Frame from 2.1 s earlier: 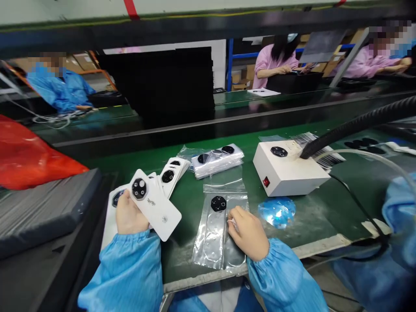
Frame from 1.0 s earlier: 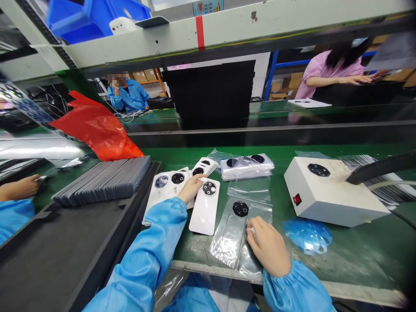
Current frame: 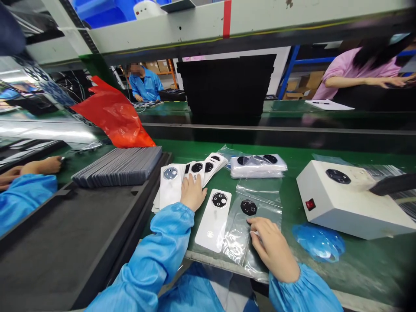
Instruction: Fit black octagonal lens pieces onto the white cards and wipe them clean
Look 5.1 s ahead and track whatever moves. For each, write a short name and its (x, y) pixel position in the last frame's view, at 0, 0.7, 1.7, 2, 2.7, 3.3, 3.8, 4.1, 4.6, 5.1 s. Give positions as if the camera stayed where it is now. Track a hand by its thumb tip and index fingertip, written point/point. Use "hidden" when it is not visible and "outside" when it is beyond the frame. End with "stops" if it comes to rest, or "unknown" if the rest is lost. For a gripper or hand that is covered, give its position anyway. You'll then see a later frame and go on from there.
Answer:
white card with black octagonal lens: (169, 185) (170, 182) (301, 260) outside outside outside outside outside outside outside
left hand: (205, 187)/(201, 177) (179, 182)/(173, 174) (301, 280)/(308, 214) (294, 232)/(305, 221) (295, 225)/(312, 222) (296, 282)/(308, 271) (310, 297)/(336, 304) (313, 289)/(334, 302) (308, 280)/(328, 293) (300, 273)/(315, 284)
right hand: (255, 231)/(253, 236) (256, 230)/(256, 234) (333, 238)/(334, 217) (345, 269)/(345, 242) outside/(324, 279) outside outside outside outside outside

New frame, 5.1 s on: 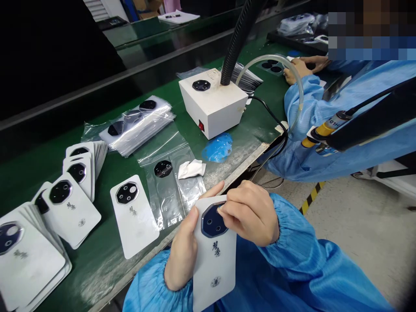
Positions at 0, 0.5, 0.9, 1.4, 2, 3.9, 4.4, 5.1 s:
white card with black octagonal lens: (214, 251) (211, 251) (211, 250) (205, 252) (204, 257) hidden hidden (191, 278)
left hand: (199, 196)/(218, 186) (193, 198)/(212, 185) (186, 197)/(206, 180) (185, 206)/(205, 188) (186, 204)/(207, 189) unknown
right hand: (223, 209)/(221, 214) (224, 207)/(223, 214) (224, 211)/(207, 207) (215, 204)/(214, 209) (211, 212)/(211, 218) unknown

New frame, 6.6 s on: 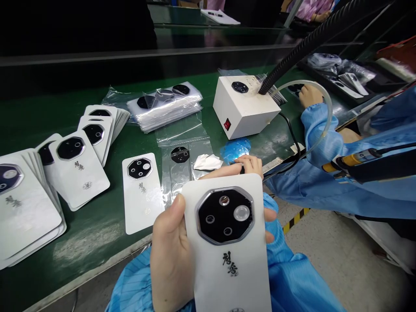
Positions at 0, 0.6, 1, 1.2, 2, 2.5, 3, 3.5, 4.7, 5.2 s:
white card with black octagonal lens: (229, 261) (228, 256) (228, 257) (223, 254) (152, 192) (146, 192) (142, 188) (143, 186) (150, 201) (132, 200)
small white wiping cloth: (207, 162) (207, 162) (207, 162) (207, 162) (196, 161) (181, 188) (180, 188) (180, 188) (194, 194) hidden
left hand: (188, 185)/(238, 167) (191, 187)/(234, 172) (194, 188)/(241, 173) (181, 184)/(232, 168) (124, 142)/(156, 131) (123, 151)/(164, 137) (126, 154)/(166, 138) (129, 157)/(170, 139) (139, 151)/(178, 144) (123, 155)/(161, 141)
right hand: (232, 164)/(235, 162) (234, 163)/(236, 162) (234, 163)/(235, 163) (234, 163)/(235, 162) (196, 165)/(194, 167) (170, 186)/(157, 183) (167, 178)/(153, 180) (165, 174)/(157, 179) (174, 177)/(164, 183) unknown

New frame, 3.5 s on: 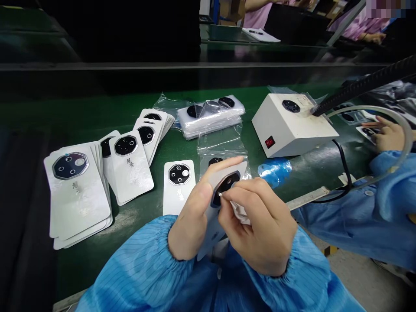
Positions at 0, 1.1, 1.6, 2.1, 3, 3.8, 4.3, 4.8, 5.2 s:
white card with black octagonal lens: (218, 209) (221, 226) (221, 230) (219, 227) (218, 209) (214, 224) (215, 235) (214, 232) (213, 223)
left hand: (210, 175)/(242, 160) (213, 169)/(246, 165) (202, 171)/(250, 166) (206, 175)/(248, 166) (219, 184)/(246, 170) (216, 181)/(247, 173) (189, 178)/(236, 170) (191, 175)/(236, 168) (202, 182)/(237, 167)
right hand: (227, 194)/(221, 199) (239, 200)/(235, 208) unknown

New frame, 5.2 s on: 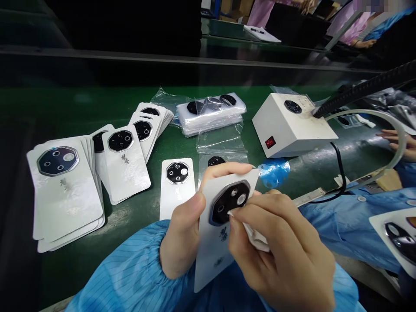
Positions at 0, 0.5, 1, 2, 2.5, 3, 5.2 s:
white card with black octagonal lens: (222, 230) (219, 223) (223, 235) (221, 221) (221, 238) (220, 227) (219, 238)
small white wiping cloth: (255, 237) (244, 232) (261, 242) (242, 227) (246, 234) (250, 242) hidden
left hand: (209, 183)/(247, 168) (219, 193)/(248, 172) (199, 171)/(236, 164) (207, 181)/(238, 166) (185, 170)/(230, 164) (195, 186)/(236, 167) (191, 178)/(236, 170)
right hand: (241, 214)/(232, 220) (236, 211)/(226, 224) (247, 216)/(239, 226) (241, 207)/(230, 220) unknown

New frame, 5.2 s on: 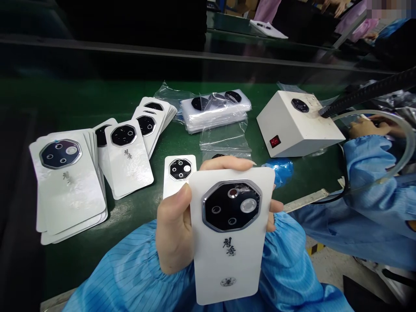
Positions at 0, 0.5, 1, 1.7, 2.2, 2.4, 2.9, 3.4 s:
white card with black octagonal lens: (229, 238) (259, 265) (401, 291) (408, 288) (301, 277) (216, 268) outside (202, 311)
left hand: (200, 175)/(246, 168) (228, 187)/(260, 179) (409, 224)/outside outside unknown

